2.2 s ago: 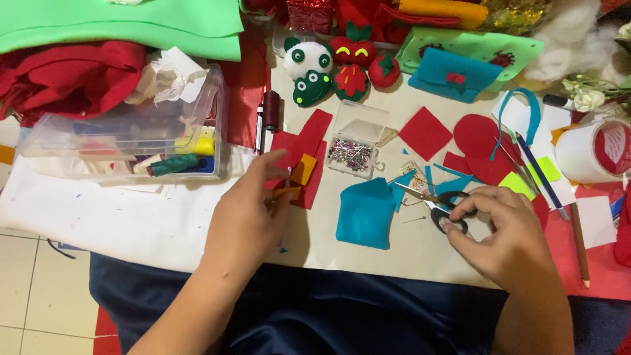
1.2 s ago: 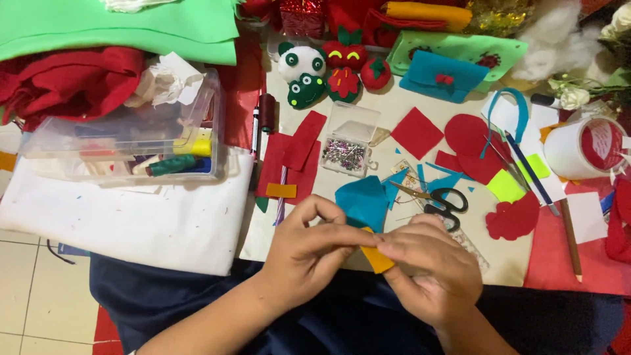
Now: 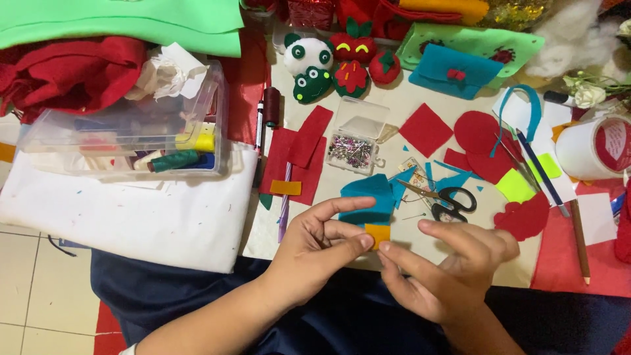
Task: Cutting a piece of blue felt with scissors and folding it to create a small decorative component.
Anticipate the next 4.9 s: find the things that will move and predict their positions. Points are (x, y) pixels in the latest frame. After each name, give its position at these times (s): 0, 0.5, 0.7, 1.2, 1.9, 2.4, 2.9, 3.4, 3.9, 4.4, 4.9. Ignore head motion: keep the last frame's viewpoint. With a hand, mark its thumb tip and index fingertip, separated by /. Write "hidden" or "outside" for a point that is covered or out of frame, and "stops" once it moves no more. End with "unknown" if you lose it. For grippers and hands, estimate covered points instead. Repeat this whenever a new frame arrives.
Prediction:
small yellow-orange felt piece: (377, 236) (383, 233) (384, 236) (378, 237) (374, 239) (376, 246) (378, 253) (377, 262) (386, 255) (384, 257) (376, 261)
left hand: (365, 245)/(372, 203) (372, 258)/(371, 196) (375, 255)/(371, 203) (367, 248)/(369, 204) (364, 244)/(361, 204) (365, 250)/(359, 217) (366, 262)/(363, 235) (364, 264)/(362, 226) (380, 273)/(371, 225) (375, 267)/(369, 219) (370, 258)/(374, 218)
right hand: (385, 249)/(388, 246) (385, 238)/(392, 233) (382, 249)/(390, 242) (380, 248)/(389, 245) (382, 265)/(389, 244) (377, 264)/(384, 246) (386, 264)/(384, 255) (382, 273)/(383, 254) (394, 265)/(391, 246) (392, 267)/(395, 259) (389, 272)/(387, 266)

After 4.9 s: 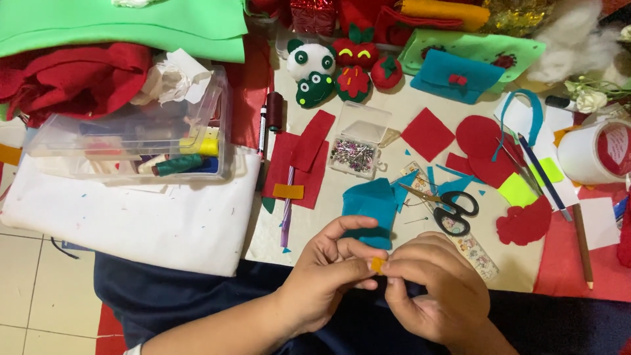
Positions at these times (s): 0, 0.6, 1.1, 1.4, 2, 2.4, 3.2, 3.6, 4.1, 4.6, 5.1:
small yellow-orange felt piece: (378, 265) (388, 264) (381, 261) (382, 265) (384, 275) (388, 279) (386, 271) (385, 263) (404, 220) (376, 232) (378, 258)
left hand: (372, 263)/(376, 222) (379, 277)/(373, 226) (370, 266)/(365, 214) (371, 265)/(369, 215) (385, 286)/(382, 243) (380, 285)/(382, 238) (376, 276)/(373, 222) (379, 276)/(367, 217) (364, 210)/(354, 172) (353, 219)/(362, 194) (355, 225)/(363, 207)
right hand: (390, 277)/(388, 270) (401, 273)/(399, 265) (387, 279)/(387, 261) (384, 282)/(386, 262) (395, 281)/(397, 269) (387, 289)/(399, 277) (411, 299)/(422, 270) (392, 277)/(391, 266) (413, 229)/(416, 218) (386, 241)/(386, 239) (390, 269)/(386, 262)

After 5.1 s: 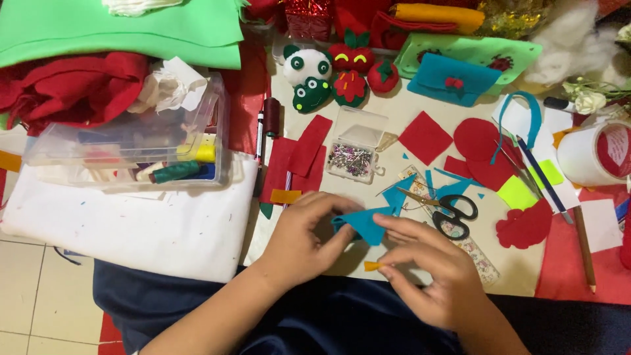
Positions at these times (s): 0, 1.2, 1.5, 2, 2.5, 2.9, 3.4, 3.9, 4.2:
small yellow-orange felt piece: (373, 266) (398, 310) (397, 319) (413, 317) (422, 314) (400, 296) (378, 268) stops
plain blue felt envelope pouch: (365, 224) (367, 248) (369, 257) (374, 264) (378, 271) (376, 254) (374, 260) (371, 260) (375, 263)
left hand: (349, 233)/(357, 216) (350, 245)/(342, 204) (348, 248)/(348, 204) (347, 254)/(356, 201) (336, 261)/(339, 259) (355, 259)/(366, 260) (370, 284)/(391, 252) (370, 277)/(386, 259) (368, 271)/(383, 250)
right hand: (384, 277)/(381, 270) (404, 312)/(408, 309) (406, 325)/(410, 318) (424, 321)/(421, 315) (431, 316)/(429, 310) (414, 309)/(414, 297) (388, 280)/(392, 279) (386, 282)/(393, 280) (417, 282)/(438, 259)

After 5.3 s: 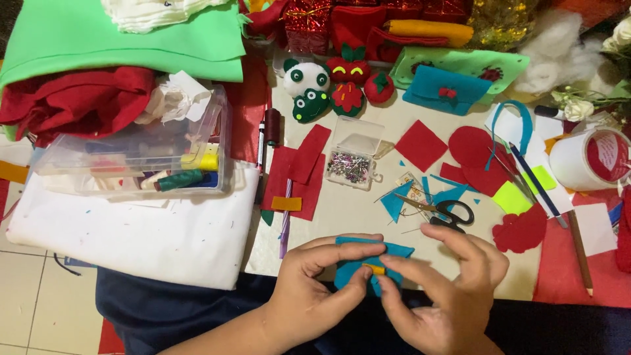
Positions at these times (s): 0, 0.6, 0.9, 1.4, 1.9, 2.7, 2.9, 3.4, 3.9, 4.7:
small yellow-orange felt piece: (374, 269) (373, 274) (371, 272) (374, 270) (376, 271) (379, 272) (380, 274) (408, 293) outside hidden
plain blue felt envelope pouch: (371, 265) (375, 272) (374, 270) (376, 269) (370, 269) (379, 269) (380, 271) (403, 293) outside hidden
left hand: (364, 280)/(381, 253) (357, 281)/(385, 259) (353, 282)/(385, 255) (354, 284)/(385, 253) (363, 277)/(383, 256) (365, 288)/(387, 258) (368, 289)/(389, 261) (368, 328)/(351, 208) outside unknown
right hand: (385, 278)/(386, 262) (385, 276)/(387, 279) (380, 278)/(383, 280) (392, 271)/(385, 277) (388, 284)/(381, 277) (392, 285)/(417, 233) (390, 287)/(412, 236) (415, 305)/(445, 253) outside outside

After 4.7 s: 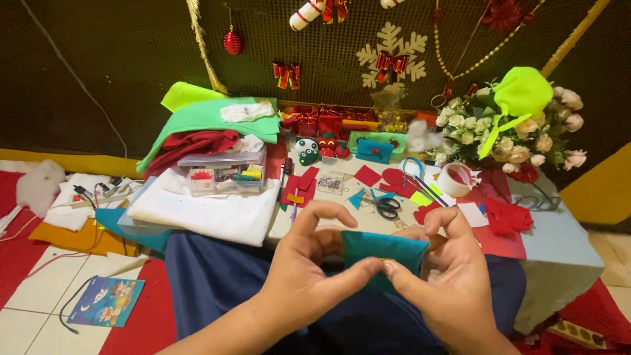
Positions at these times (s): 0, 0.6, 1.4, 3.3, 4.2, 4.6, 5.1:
small yellow-orange felt piece: (385, 261) (398, 302) (431, 300) (453, 266) (443, 258) (446, 265) (432, 290)
plain blue felt envelope pouch: (384, 258) (390, 301) (425, 297) (456, 267) (444, 260) (442, 265) (435, 289)
left hand: (371, 275)/(349, 226) (373, 302)/(341, 239) (405, 302)/(371, 242) unknown
right hand: (392, 272)/(427, 234) (400, 311)/(409, 302) (452, 326)/(514, 289) (469, 281)/(529, 251) (461, 264)/(510, 231) (462, 271)/(509, 235) (446, 291)/(493, 252)

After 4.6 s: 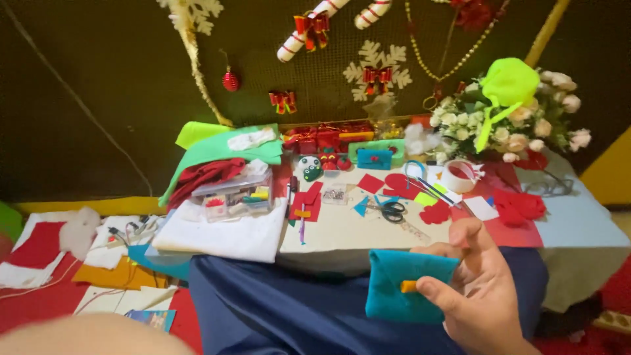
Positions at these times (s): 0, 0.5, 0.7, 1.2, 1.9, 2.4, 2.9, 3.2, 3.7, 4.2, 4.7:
small yellow-orange felt piece: (410, 286) (395, 311) (389, 320) (386, 318) (375, 305) (370, 307) (383, 302) (378, 305) (378, 291) (380, 290) (390, 276)
plain blue felt envelope pouch: (407, 286) (396, 309) (391, 316) (390, 315) (383, 297) (385, 296) (391, 292) (387, 294) (389, 283) (379, 275) (372, 268)
left hand: (348, 321)/(354, 253) (353, 300)/(362, 291) (351, 304)/(354, 297) (344, 296)/(355, 278) (338, 274)/(337, 264) (358, 287)/(348, 282) (365, 306)/(327, 278) (364, 288)/(323, 272) (367, 301)/(375, 283) (362, 303)/(372, 263) (354, 288)/(365, 254)
right hand: (426, 288)/(457, 244) (409, 310)/(439, 260) (403, 319)/(430, 262) (400, 318)/(422, 259) (391, 315)/(424, 264) (389, 313)/(426, 270) (399, 305)/(425, 255) (394, 308)/(424, 256) (393, 295)/(426, 250) (382, 306)/(384, 280) (389, 292)/(394, 283)

